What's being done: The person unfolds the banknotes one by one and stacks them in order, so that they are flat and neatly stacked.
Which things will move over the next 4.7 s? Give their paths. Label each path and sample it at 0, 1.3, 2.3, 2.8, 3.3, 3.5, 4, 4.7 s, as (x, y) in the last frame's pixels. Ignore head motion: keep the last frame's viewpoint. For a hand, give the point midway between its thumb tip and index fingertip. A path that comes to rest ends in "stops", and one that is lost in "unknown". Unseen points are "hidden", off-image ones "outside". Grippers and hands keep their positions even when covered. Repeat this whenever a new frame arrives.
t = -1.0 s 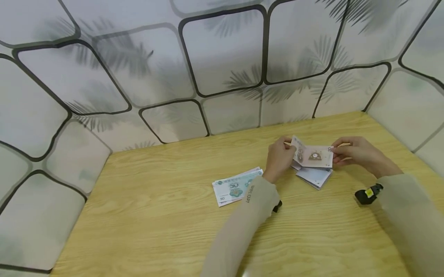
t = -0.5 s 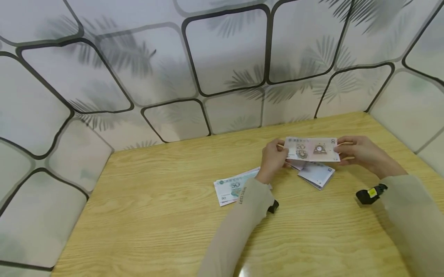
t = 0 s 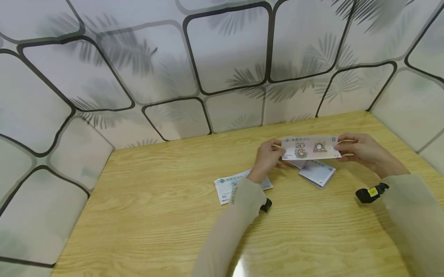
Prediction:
pinkish-brown 20 banknote: (310, 148) (297, 150) (285, 151) (282, 155) (274, 157) (271, 158) (263, 161) (253, 165)
left hand: (285, 147) (271, 150) (257, 152) (255, 157) (247, 160) (244, 160) (236, 160) (227, 163)
right hand: (332, 146) (322, 146) (310, 146) (305, 148) (297, 150) (294, 151) (285, 152) (275, 157)

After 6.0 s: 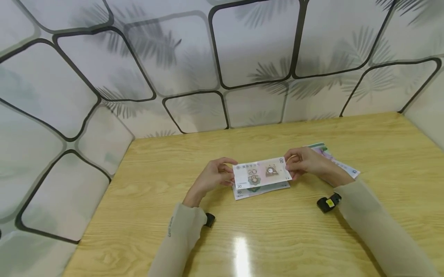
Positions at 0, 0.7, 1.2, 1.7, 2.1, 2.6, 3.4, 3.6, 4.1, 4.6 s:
pinkish-brown 20 banknote: (262, 173) (259, 181) (259, 188) (255, 187) (267, 176) stops
left hand: (236, 169) (239, 174) (243, 185) (240, 182) (249, 169) (265, 162) (285, 164) (289, 164) (300, 166) (307, 168)
right hand: (283, 166) (282, 172) (273, 178) (272, 180) (301, 159) (337, 153) (360, 158) (362, 158) (366, 163) (365, 167)

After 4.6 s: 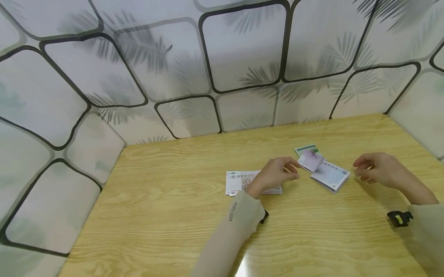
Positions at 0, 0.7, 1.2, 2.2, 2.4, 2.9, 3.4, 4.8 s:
blue 10 banknote: (331, 176) (331, 176) (331, 176) (333, 175) (332, 173) (332, 173) (332, 171) (319, 164)
left hand: (299, 171) (311, 174) (314, 174) (320, 176) (322, 176) (318, 168) (312, 160) (292, 153)
right hand: (355, 169) (353, 174) (349, 174) (346, 175) (345, 174) (345, 173) (338, 176) (338, 169)

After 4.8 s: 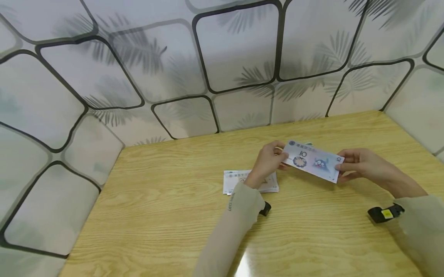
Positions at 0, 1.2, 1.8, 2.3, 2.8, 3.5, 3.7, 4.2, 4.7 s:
blue 10 banknote: (312, 162) (291, 157) (277, 157) (267, 159) (259, 160) (252, 166) (250, 166) (249, 171) (249, 175)
left hand: (288, 152) (264, 153) (251, 155) (243, 157) (236, 159) (230, 162) (228, 162) (229, 166) (231, 172)
right hand: (333, 166) (316, 154) (303, 152) (294, 154) (285, 156) (276, 157) (272, 156) (270, 164) (269, 167)

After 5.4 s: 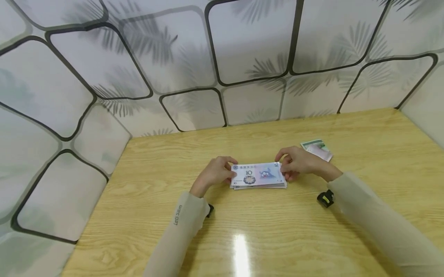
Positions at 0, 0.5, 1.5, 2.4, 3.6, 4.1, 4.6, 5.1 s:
blue 10 banknote: (257, 175) (273, 179) stops
purple 5 banknote: (321, 153) (321, 153) (317, 157) (318, 157) (322, 159) (323, 157) (325, 148) (319, 144)
left hand: (237, 170) (237, 165) (262, 157) (292, 153) (318, 154) (316, 145) (307, 137) (295, 136)
right hand: (277, 167) (283, 164) (321, 152) (338, 154) (336, 157) (336, 157) (336, 158) (339, 152)

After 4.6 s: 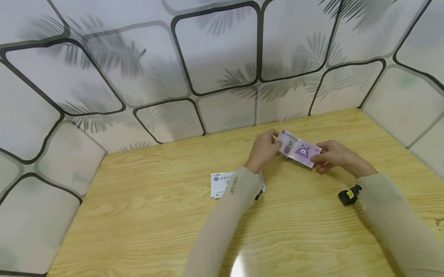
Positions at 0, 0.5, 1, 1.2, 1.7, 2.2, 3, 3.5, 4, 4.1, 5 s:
purple 5 banknote: (298, 149) (292, 146) (285, 147) (282, 148) (273, 152) (265, 155) (255, 158) (247, 161) (240, 167) (239, 167) (237, 178)
left hand: (280, 140) (269, 140) (261, 145) (258, 147) (248, 152) (239, 155) (230, 160) (221, 159) (215, 163) (214, 165) (213, 174)
right hand: (308, 157) (310, 152) (306, 148) (305, 147) (298, 150) (289, 152) (278, 155) (269, 157) (261, 162) (261, 162) (258, 168)

